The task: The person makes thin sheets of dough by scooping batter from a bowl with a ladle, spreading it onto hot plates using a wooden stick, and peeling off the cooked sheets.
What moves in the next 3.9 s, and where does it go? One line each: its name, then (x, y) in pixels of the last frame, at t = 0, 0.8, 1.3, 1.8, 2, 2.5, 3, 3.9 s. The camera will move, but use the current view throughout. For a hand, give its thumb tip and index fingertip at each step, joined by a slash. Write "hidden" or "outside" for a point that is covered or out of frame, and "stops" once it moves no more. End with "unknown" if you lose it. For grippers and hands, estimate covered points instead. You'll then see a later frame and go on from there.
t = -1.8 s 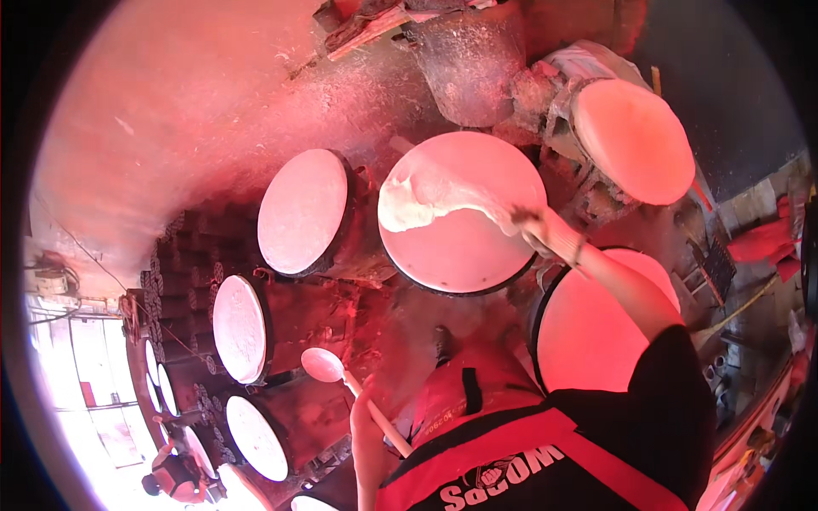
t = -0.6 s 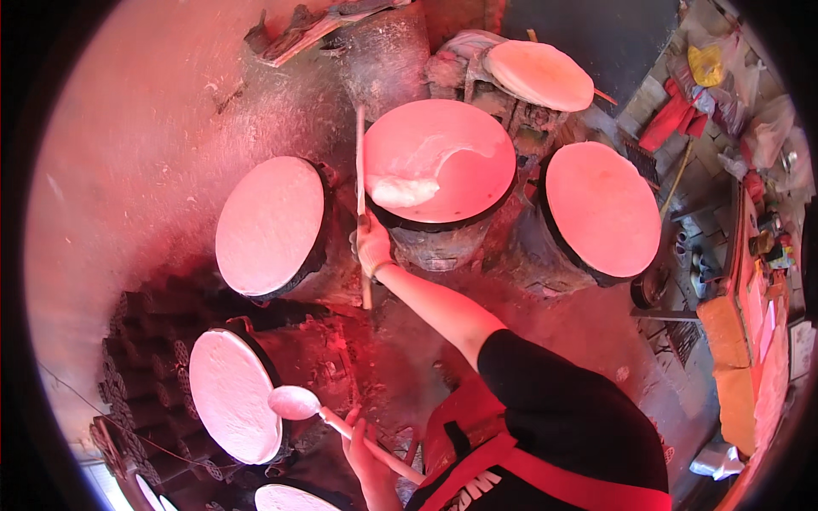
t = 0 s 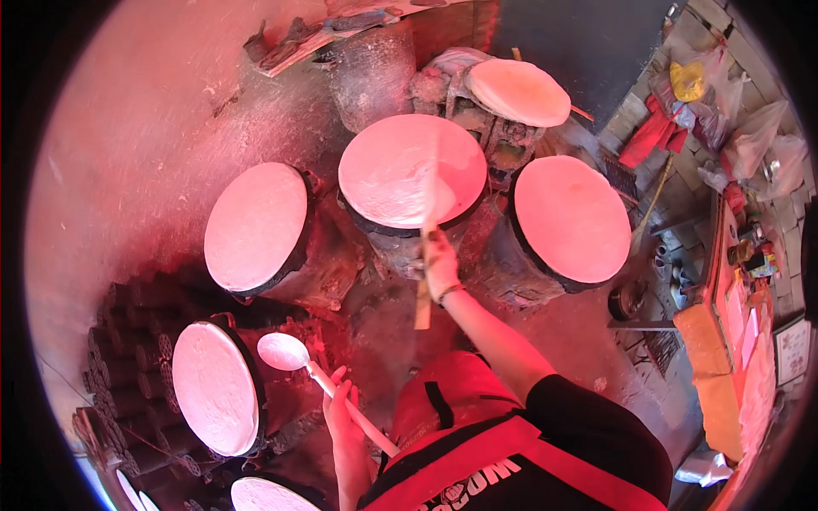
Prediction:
ladle with pale handle: (317, 374) (379, 314) (376, 310) (378, 302) (389, 289) (409, 222) (394, 246) (401, 392)
long flat wooden stick: (428, 224) (474, 194) (475, 191) (451, 217) (488, 190) (451, 219) (436, 239) (407, 423)
left hand: (345, 384)/(336, 369) (407, 314)/(404, 312) (397, 316)/(397, 319) (395, 310)/(397, 310) (401, 301)/(403, 302) (416, 226)/(416, 230) (402, 246)/(401, 254) (416, 381)/(421, 382)
right hand: (432, 232)/(426, 233) (489, 209)/(479, 213) (479, 205)/(472, 206) (455, 225)/(448, 225) (482, 195)/(475, 199) (473, 257)/(468, 254) (475, 257)/(470, 249) (424, 254)/(426, 255)

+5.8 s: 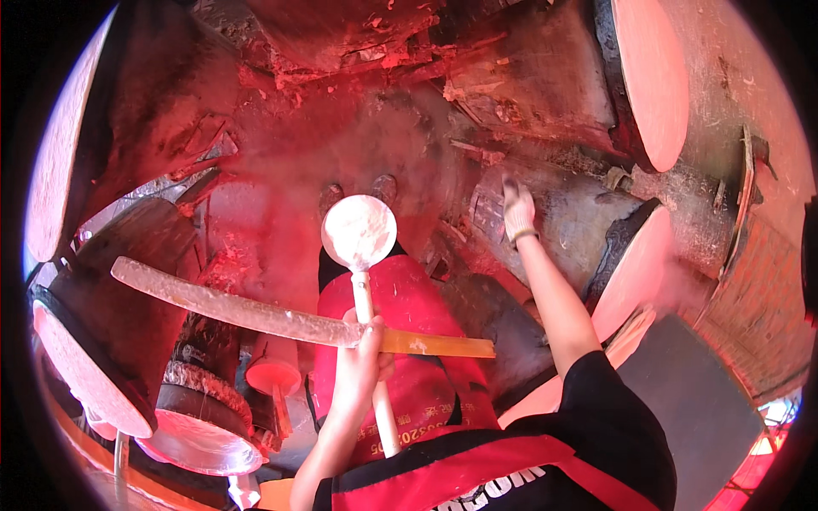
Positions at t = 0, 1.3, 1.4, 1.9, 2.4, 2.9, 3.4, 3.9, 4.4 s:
ladle with pale handle: (363, 294) (380, 300) (386, 306) (437, 451) (485, 475) (554, 396) (449, 443) (252, 456) (227, 416)
long flat wooden stick: (304, 327) (323, 313) (330, 319) (407, 463) (456, 489) (518, 428) (421, 456) (272, 481) (208, 434)
round cooked dough sheet: (537, 401) (537, 401) (537, 401) (482, 374) (543, 420) (624, 357) stops
left hand: (376, 319)/(375, 312) (389, 323)/(382, 321) (391, 329)/(382, 329) (424, 460)/(428, 451) (475, 488)/(472, 471) (534, 411)/(525, 423) (443, 453)/(452, 436) (264, 455)/(265, 456) (231, 418)/(230, 415)
right hand: (507, 179)/(504, 182) (500, 356)/(489, 346) (521, 389)/(513, 378) (527, 423)/(538, 417) (581, 467)/(582, 461) (600, 385)/(607, 382) (546, 444)/(562, 432) (317, 499)/(302, 472) (209, 441)/(209, 426)

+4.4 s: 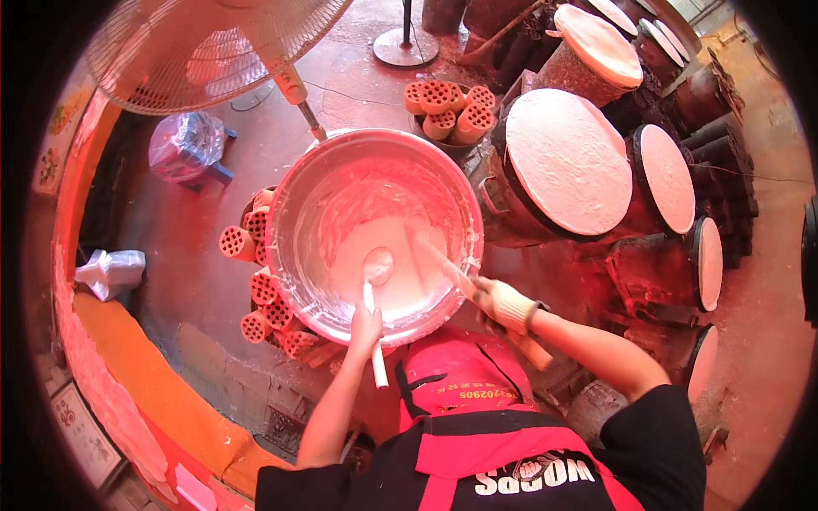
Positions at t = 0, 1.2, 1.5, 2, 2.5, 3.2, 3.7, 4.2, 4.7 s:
ladle with pale handle: (371, 300) (336, 324) (243, 288) (398, 314) (602, 497) outside (611, 494) (619, 420) (601, 409)
long flat wooden stick: (473, 291) (462, 332) (456, 285) (482, 378) (575, 496) outside outside (557, 507) (557, 505)
left hand: (376, 307)/(369, 304) (340, 326)/(333, 344) (269, 304)/(262, 315) (400, 326)/(391, 325) (589, 500)/(590, 497) outside (603, 496)/(603, 493) (606, 427)/(604, 423) (586, 419)/(584, 415)
right hand: (479, 295)/(472, 290) (536, 379)/(525, 361) (542, 368)/(544, 363) (499, 446)/(505, 432) outside outside outside (549, 509)/(548, 506) (549, 510)/(549, 505)

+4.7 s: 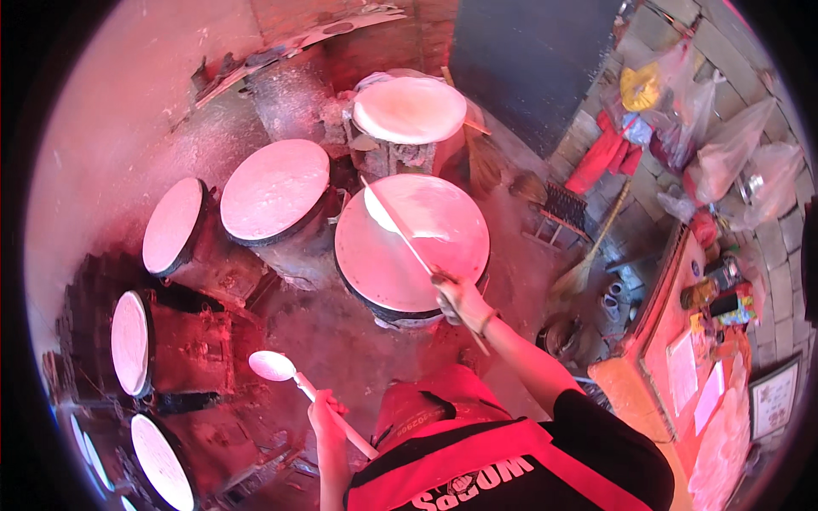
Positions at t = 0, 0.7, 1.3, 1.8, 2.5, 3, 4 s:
ladle with pale handle: (305, 387) (356, 410) (368, 424) (370, 443) (307, 436) (296, 461) (343, 407)
long flat wooden stick: (424, 266) (463, 230) (435, 241) (439, 269) (401, 292) (375, 305) (440, 313)
left hand: (327, 387)/(328, 398) (377, 405)/(371, 398) (391, 420)/(383, 413) (393, 433)/(384, 428) (333, 444)/(329, 435) (321, 470)/(316, 460) (368, 411)/(362, 399)
right hand: (439, 277)/(433, 271) (474, 248)/(467, 248) (468, 244)/(459, 245) (503, 266)/(496, 275) (408, 330)/(400, 324) (370, 326)/(375, 312) (465, 335)/(453, 331)

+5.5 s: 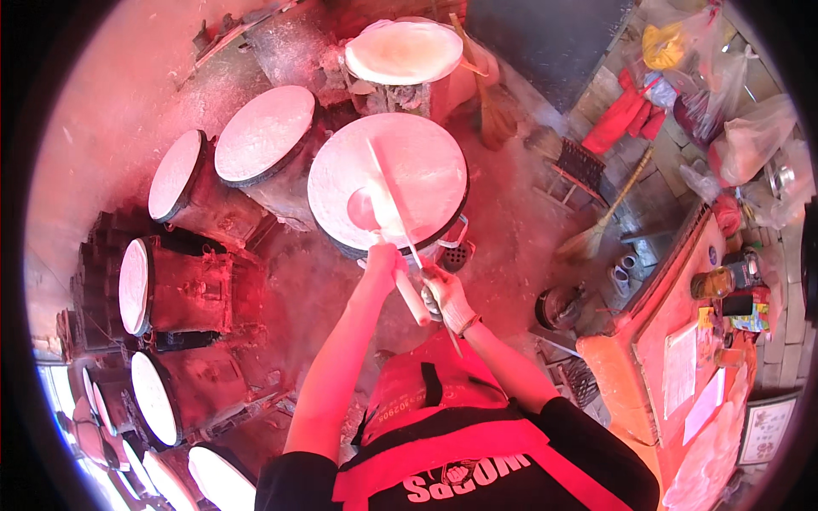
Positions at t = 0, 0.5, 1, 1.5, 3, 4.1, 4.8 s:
ladle with pale handle: (381, 240) (341, 286) (250, 391) (203, 435) (225, 497) (108, 291) (127, 271)
long flat wooden stick: (412, 247) (411, 245) (224, 293) (144, 333) (142, 438) (107, 271) (159, 241)
round cooked dough sheet: (134, 286) (134, 286) (134, 286) (134, 286) (166, 478) (161, 473) (161, 473)
left hand: (392, 243)/(393, 244) (348, 289)/(352, 291) (256, 386)/(259, 392) (206, 434)/(205, 429) (219, 491)/(220, 488) (112, 297)/(109, 298) (131, 270)/(128, 274)
right hand: (424, 274)/(421, 273) (446, 283)/(441, 269) (275, 304)/(279, 297) (151, 320)/(147, 313) (145, 438)/(146, 436) (128, 245)/(117, 247) (173, 244)/(173, 240)

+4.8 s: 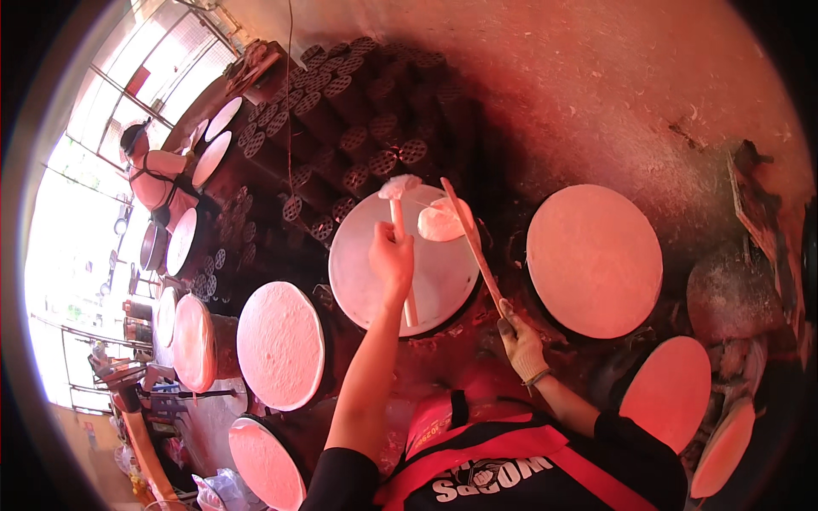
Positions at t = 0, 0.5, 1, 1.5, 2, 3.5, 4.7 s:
ladle with pale handle: (399, 226) (348, 307) (333, 392) (340, 406) (370, 401) (347, 406) (339, 441)
long flat wooden stick: (483, 268) (474, 276) (415, 276) (414, 289) (421, 275) (463, 336) (417, 347)
left hand: (406, 236)/(394, 230) (357, 317)/(361, 322) (354, 400)/(356, 406) (360, 408)/(359, 407) (390, 400)/(389, 398) (365, 418)/(367, 412) (359, 450)/(360, 441)
right hand: (498, 321)/(500, 302) (474, 303)/(475, 290) (430, 287)/(429, 284) (433, 304)/(429, 297) (449, 282)/(440, 277) (516, 365)/(504, 357) (433, 369)/(428, 361)

